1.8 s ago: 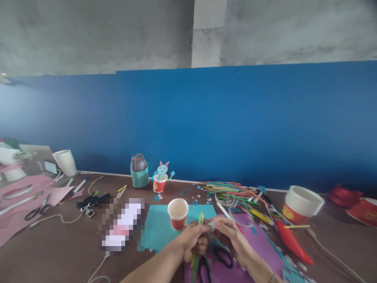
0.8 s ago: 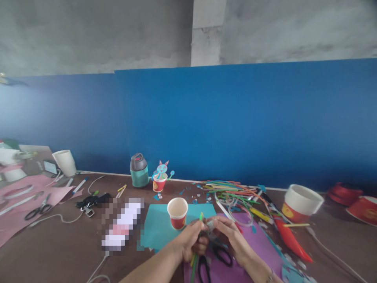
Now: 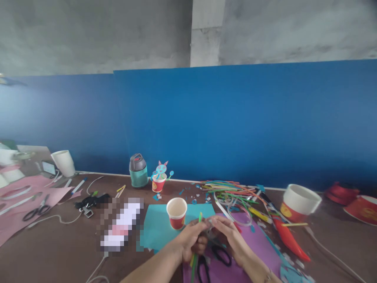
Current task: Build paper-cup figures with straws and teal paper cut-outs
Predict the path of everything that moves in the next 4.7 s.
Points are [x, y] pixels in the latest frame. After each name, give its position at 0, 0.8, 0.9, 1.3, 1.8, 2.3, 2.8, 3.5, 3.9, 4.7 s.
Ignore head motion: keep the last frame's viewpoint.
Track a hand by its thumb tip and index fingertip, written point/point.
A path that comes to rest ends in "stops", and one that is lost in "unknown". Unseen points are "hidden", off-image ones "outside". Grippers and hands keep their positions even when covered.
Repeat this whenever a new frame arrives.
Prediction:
bundle of green and yellow straws: [196, 247] [195, 245] [195, 245] [196, 246] [196, 246] [195, 244] [192, 239] stops
left hand: [210, 222]/[205, 228] [206, 230]/[203, 228] [206, 230]/[204, 227] [210, 230]/[206, 227] [211, 224]/[205, 229] [206, 222]/[203, 225] [202, 216]/[200, 219] [202, 216]/[201, 223] [203, 217]/[203, 225] [206, 220]/[206, 220]
right hand: [211, 220]/[209, 225] [216, 218]/[211, 223] [216, 217]/[211, 223] [218, 217]/[212, 218] [214, 220]/[211, 222] [215, 217]/[212, 222] [215, 222]/[211, 224] [213, 221]/[211, 226] [212, 220]/[209, 224] [213, 228]/[211, 225]

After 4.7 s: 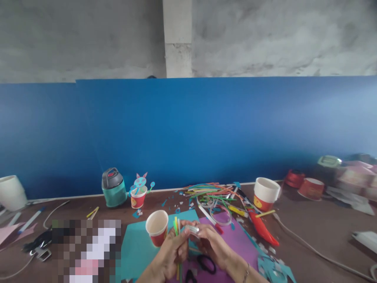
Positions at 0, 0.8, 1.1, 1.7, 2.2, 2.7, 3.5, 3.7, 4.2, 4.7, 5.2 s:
small roll of clear tape: [193, 232] [191, 231] [193, 231] [191, 232] [189, 230] [190, 230] [190, 230] [192, 231] [194, 231] [195, 215] [198, 223]
left hand: [189, 228]/[190, 228] [189, 227]/[192, 223] [190, 226]/[191, 229] [185, 226]/[186, 232] [184, 223]/[185, 226] [186, 223]/[187, 225] [185, 222]/[185, 230] [188, 225]/[188, 229] [193, 226]/[193, 233] [191, 221]/[194, 219] [191, 220]/[191, 221]
right hand: [198, 234]/[196, 232] [193, 229]/[193, 233] [195, 232]/[194, 233] [196, 234]/[197, 233] [195, 235]/[195, 231] [193, 234]/[195, 239] [194, 231]/[193, 232] [195, 231]/[193, 232] [195, 226]/[189, 231] [192, 221]/[190, 226] [197, 227]/[199, 232]

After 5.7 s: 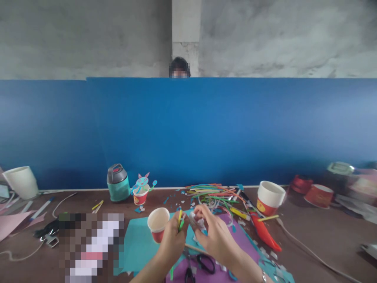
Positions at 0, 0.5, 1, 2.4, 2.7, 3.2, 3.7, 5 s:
bundle of green and yellow straws: [176, 244] [179, 243] [186, 245] [190, 257] [190, 256] [190, 255] [189, 257] [186, 246]
small roll of clear tape: [198, 222] [206, 216] [204, 212] [200, 215] [199, 216] [199, 214] [199, 216] [202, 210]
left hand: [189, 215]/[187, 225] [193, 219]/[190, 215] [194, 220]/[198, 223] [203, 235]/[205, 240] [202, 233]/[206, 242] [201, 233]/[204, 242] [202, 234]/[204, 246] [191, 218]/[195, 225]
right hand: [200, 228]/[192, 216] [202, 216]/[198, 220] [199, 214]/[198, 205] [195, 221]/[195, 208] [194, 225]/[194, 208] [194, 221]/[194, 205] [192, 223]/[192, 208] [198, 212]/[196, 204]

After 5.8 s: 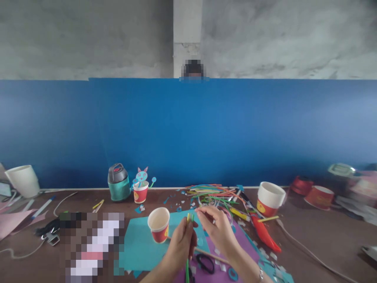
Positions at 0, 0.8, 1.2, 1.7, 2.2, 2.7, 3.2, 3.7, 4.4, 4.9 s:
bundle of green and yellow straws: [188, 248] [185, 246] [185, 248] [184, 249] [184, 248] [183, 247] [183, 247] [185, 245] [186, 239] [176, 234]
small roll of clear tape: [204, 215] [205, 224] [205, 224] [204, 226] [204, 222] [202, 222] [199, 220] [199, 221] [209, 237] [206, 228]
right hand: [197, 213]/[194, 216] [193, 221]/[193, 229] [194, 222]/[195, 232] [195, 224]/[200, 239] [194, 221]/[199, 222] [194, 219]/[195, 223] [199, 225]/[192, 216] [199, 226]/[193, 215] [204, 217]/[209, 227] [202, 206]/[207, 221]

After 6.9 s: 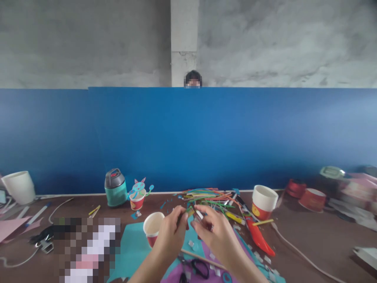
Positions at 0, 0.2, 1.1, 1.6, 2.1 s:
bundle of green and yellow straws: [176, 232] [176, 232] [178, 232] [180, 234] [179, 239]
left hand: [186, 214]/[187, 225] [186, 214]/[187, 226] [194, 210]/[190, 219] [193, 211]/[188, 225] [192, 213]/[188, 222]

